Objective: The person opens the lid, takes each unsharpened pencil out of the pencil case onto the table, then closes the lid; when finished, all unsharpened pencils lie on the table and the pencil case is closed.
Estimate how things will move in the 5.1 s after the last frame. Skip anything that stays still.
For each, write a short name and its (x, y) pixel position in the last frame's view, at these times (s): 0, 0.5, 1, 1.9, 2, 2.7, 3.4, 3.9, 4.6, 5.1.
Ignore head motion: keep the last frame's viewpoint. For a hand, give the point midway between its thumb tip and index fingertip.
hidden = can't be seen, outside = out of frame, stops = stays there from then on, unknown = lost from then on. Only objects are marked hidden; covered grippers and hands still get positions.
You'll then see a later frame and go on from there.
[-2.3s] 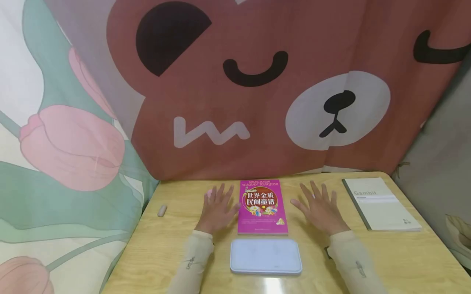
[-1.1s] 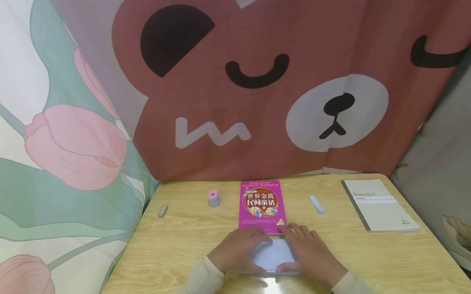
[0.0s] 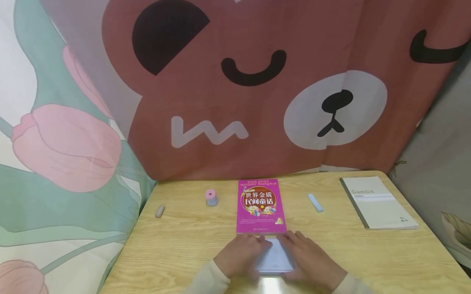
light blue pencil case: (266, 256) (265, 255) (265, 254) (264, 251) (264, 249) (262, 245) (262, 243) stops
blue-gray pencil: hidden hidden hidden hidden hidden hidden hidden hidden (272, 239) (332, 239)
left hand: (265, 263) (265, 261) (264, 264) (250, 233) (245, 232) (240, 238) (242, 249) stops
right hand: (280, 254) (280, 254) (280, 254) (278, 229) (278, 225) (268, 248) (270, 254) (270, 255) (292, 242) (340, 244)

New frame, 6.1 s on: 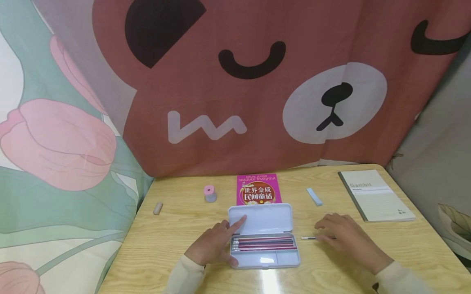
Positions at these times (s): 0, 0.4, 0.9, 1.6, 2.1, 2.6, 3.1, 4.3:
pale pink pencil: hidden hidden hidden hidden hidden (263, 239) (312, 224) (330, 230)
right hand: (318, 235) (280, 248) (273, 252) (272, 252) (272, 251) (274, 246) (319, 227) (328, 229)

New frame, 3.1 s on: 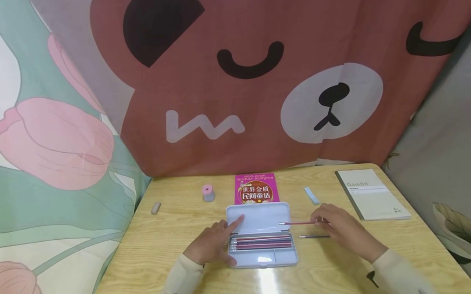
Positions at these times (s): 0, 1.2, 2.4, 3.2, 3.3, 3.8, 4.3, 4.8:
pale pink pencil: (310, 223) (327, 228) stops
red pencil: hidden hidden hidden (261, 241) (265, 239) (318, 217) (325, 222) (326, 223)
right hand: (317, 226) (325, 228) (267, 248) (270, 246) (275, 241) (325, 221) (331, 225) (333, 226)

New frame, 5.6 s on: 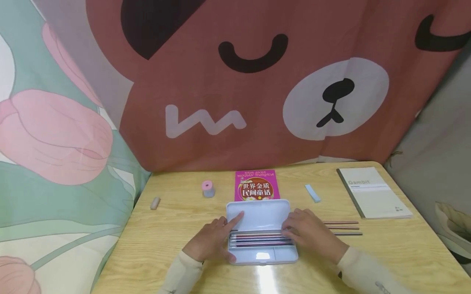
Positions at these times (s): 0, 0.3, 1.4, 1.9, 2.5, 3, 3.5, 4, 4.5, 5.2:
dark green pencil: hidden hidden (260, 244) (261, 245) (296, 216) (326, 215) stops
right hand: (285, 234) (270, 245) (270, 246) (270, 245) (307, 219) (336, 219) (335, 217) (333, 216) (305, 225) (275, 246)

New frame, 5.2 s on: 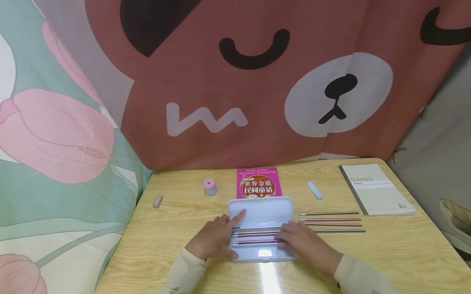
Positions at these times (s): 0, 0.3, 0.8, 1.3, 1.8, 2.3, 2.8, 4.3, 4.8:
magenta pencil: (263, 242) (263, 242) (264, 242) (276, 234) (327, 235) (335, 237) (335, 238) (334, 234) (334, 234)
right hand: (278, 243) (278, 245) (279, 245) (299, 237) (342, 237) (350, 240) (350, 240) (268, 247) (269, 246)

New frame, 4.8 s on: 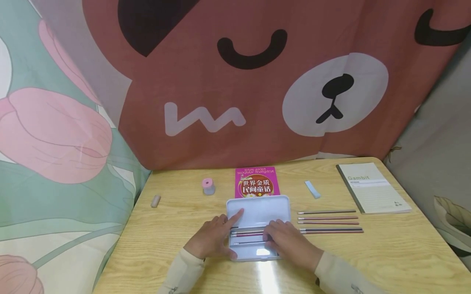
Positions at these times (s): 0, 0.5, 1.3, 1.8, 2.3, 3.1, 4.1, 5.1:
dark blue pencil: (261, 242) (262, 241) (289, 232) (335, 237) stops
right hand: (267, 244) (266, 244) (307, 232) (341, 240) (337, 241) (336, 238) (288, 237) (278, 243)

